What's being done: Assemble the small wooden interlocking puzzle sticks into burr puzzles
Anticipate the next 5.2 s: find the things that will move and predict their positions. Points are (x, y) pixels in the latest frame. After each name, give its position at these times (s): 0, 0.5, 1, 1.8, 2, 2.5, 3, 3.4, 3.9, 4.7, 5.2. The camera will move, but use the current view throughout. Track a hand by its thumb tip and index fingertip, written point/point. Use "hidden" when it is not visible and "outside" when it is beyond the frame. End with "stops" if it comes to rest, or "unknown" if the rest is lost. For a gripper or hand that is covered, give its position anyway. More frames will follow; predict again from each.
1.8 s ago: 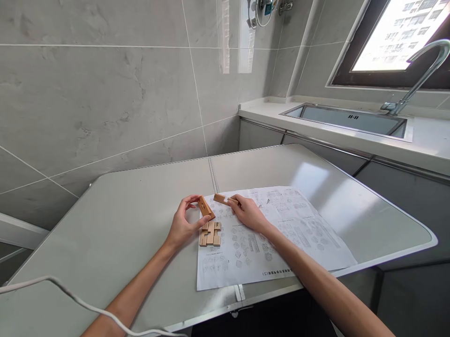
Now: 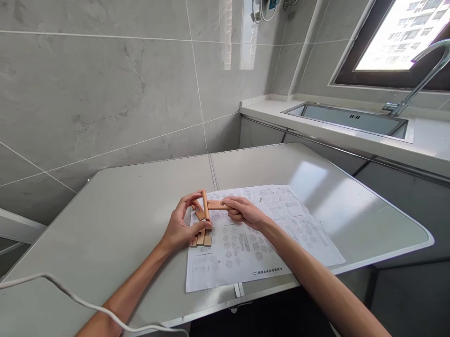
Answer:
dark wooden slotted stick: (206, 206) (207, 209) (208, 210) (214, 217) (213, 217) (213, 214) (199, 200) (201, 201) (203, 203) stops
dark wooden notched stick: (217, 205) (218, 208) (218, 209) (209, 218) (209, 218) (209, 216) (207, 198) (208, 198) (211, 201) stops
dark wooden notched stick: (200, 213) (200, 213) (200, 213) (200, 213) (200, 213) (200, 213) (200, 213) (200, 213) (212, 212) (224, 210) (220, 202)
left hand: (211, 222)/(201, 195) (211, 228)/(202, 196) (212, 228)/(202, 197) (218, 236)/(211, 200) (217, 236)/(212, 201) (212, 220)/(207, 198) (196, 198)/(199, 205) (198, 198)/(201, 205) (199, 200)/(202, 209) (198, 200)/(201, 210) (201, 202)/(203, 206)
right hand: (224, 201)/(225, 209) (224, 202)/(224, 211) (223, 203)/(224, 213) (217, 210)/(219, 220) (217, 210)/(218, 220) (218, 208)/(217, 218) (218, 205)/(215, 206) (219, 211)/(217, 210) (216, 222)/(208, 210) (225, 212)/(224, 209) (228, 205)/(229, 208)

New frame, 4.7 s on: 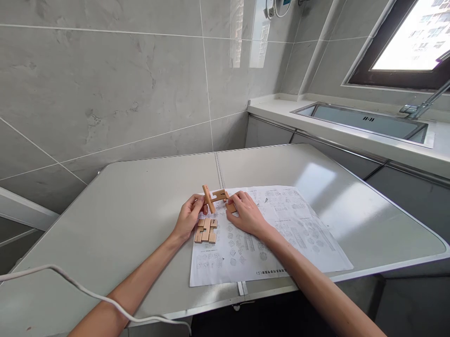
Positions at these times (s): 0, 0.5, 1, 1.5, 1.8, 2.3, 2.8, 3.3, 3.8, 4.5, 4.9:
dark wooden slotted stick: (209, 198) (211, 197) (212, 196) (214, 198) (216, 198) (219, 199) (220, 195) (255, 180) (286, 182) (292, 187) (292, 187)
dark wooden notched stick: (217, 197) (218, 195) (217, 195) (217, 196) (218, 197) (221, 199) (221, 194) (255, 180) (288, 182) (295, 186) (295, 186)
dark wooden notched stick: (231, 207) (227, 199) (235, 182) (220, 192) (217, 193) (216, 200) (217, 195) (253, 181) (285, 181) (291, 185) (291, 185)
left hand: (205, 197)/(206, 206) (207, 198)/(209, 202) (209, 201)/(206, 206) (212, 204)/(210, 208) (213, 206)/(211, 209) (214, 208)/(212, 209) (214, 208)/(214, 208) (212, 203)/(211, 201) stops
right hand: (230, 209)/(229, 206) (233, 203)/(234, 206) (239, 185)/(235, 191) (229, 197)/(231, 207) (226, 199)/(226, 212) (219, 206)/(222, 220) (225, 198)/(227, 212) (255, 180)/(254, 192) (283, 180)/(282, 187) (273, 196)/(279, 200) (258, 210)/(262, 217)

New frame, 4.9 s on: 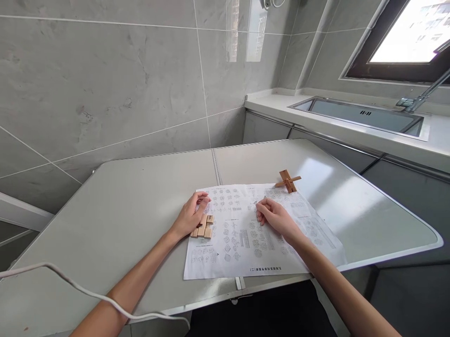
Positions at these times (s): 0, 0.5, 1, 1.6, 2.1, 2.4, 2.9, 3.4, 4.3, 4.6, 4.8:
light wooden notched stick: (195, 231) (195, 231) (199, 220) (197, 224) (210, 225) (211, 226) (210, 212) (214, 211) (216, 217) (217, 220) (218, 222)
light wooden notched stick: (202, 227) (202, 227) (205, 220) (204, 223) (217, 224) (217, 231) stops
light wooden notched stick: (209, 227) (209, 227) (210, 222) (210, 223) (224, 223) (225, 224) (229, 214) (236, 209) (216, 217) stops
left hand: (207, 198)/(209, 197) (206, 198)/(207, 197) (213, 229)/(214, 211) (213, 239)/(213, 217) (230, 238)/(225, 215) (218, 248)/(217, 217) (220, 226)/(210, 206) (221, 224)/(215, 202) (224, 230)/(218, 206) (224, 233)/(220, 207) (225, 236)/(221, 210)
right hand: (256, 206)/(259, 213) (253, 210)/(253, 213) (232, 208)/(232, 213) (232, 212)/(232, 215) (232, 209)/(232, 213) (226, 219)/(227, 215) (226, 229)/(228, 209) (225, 216)/(229, 210) (225, 215)/(228, 215) (224, 212)/(231, 217) (224, 210)/(232, 218)

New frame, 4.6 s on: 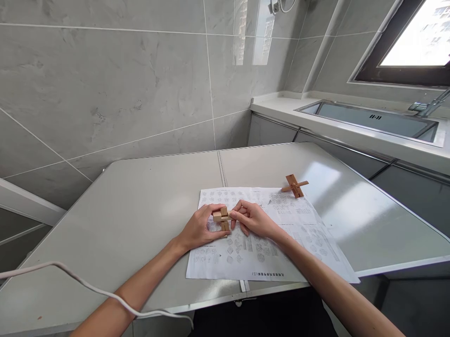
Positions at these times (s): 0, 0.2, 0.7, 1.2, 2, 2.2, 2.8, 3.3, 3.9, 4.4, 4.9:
light wooden notched stick: (224, 220) (225, 222) (226, 223) (221, 214) (216, 205) (218, 208) (220, 210) (224, 213) (224, 215) stops
light wooden notched stick: (224, 235) (224, 235) (224, 235) (224, 235) (227, 214) (227, 212) (227, 212) (228, 213) (225, 210) (227, 215) (228, 220)
light wooden notched stick: (221, 216) (222, 216) (223, 218) (220, 209) (214, 203) (216, 205) (218, 208) (221, 211) (222, 210) (223, 215) (223, 216)
left hand: (229, 234)/(225, 208) (230, 237)/(226, 210) (231, 238)/(226, 212) (229, 229)/(220, 206) (224, 215)/(214, 201) (225, 218)/(217, 205) (225, 221)/(220, 206) (228, 224)/(227, 208) (228, 227)/(223, 205) (230, 232)/(226, 205) (230, 230)/(229, 205)
right hand: (230, 213)/(236, 218) (230, 211)/(237, 219) (230, 210)/(236, 218) (233, 204)/(233, 213) (230, 223)/(226, 205) (231, 217)/(226, 202) (231, 218)/(224, 204) (229, 221)/(223, 207) (233, 214)/(228, 209) (232, 211)/(236, 220) (231, 209)/(243, 221)

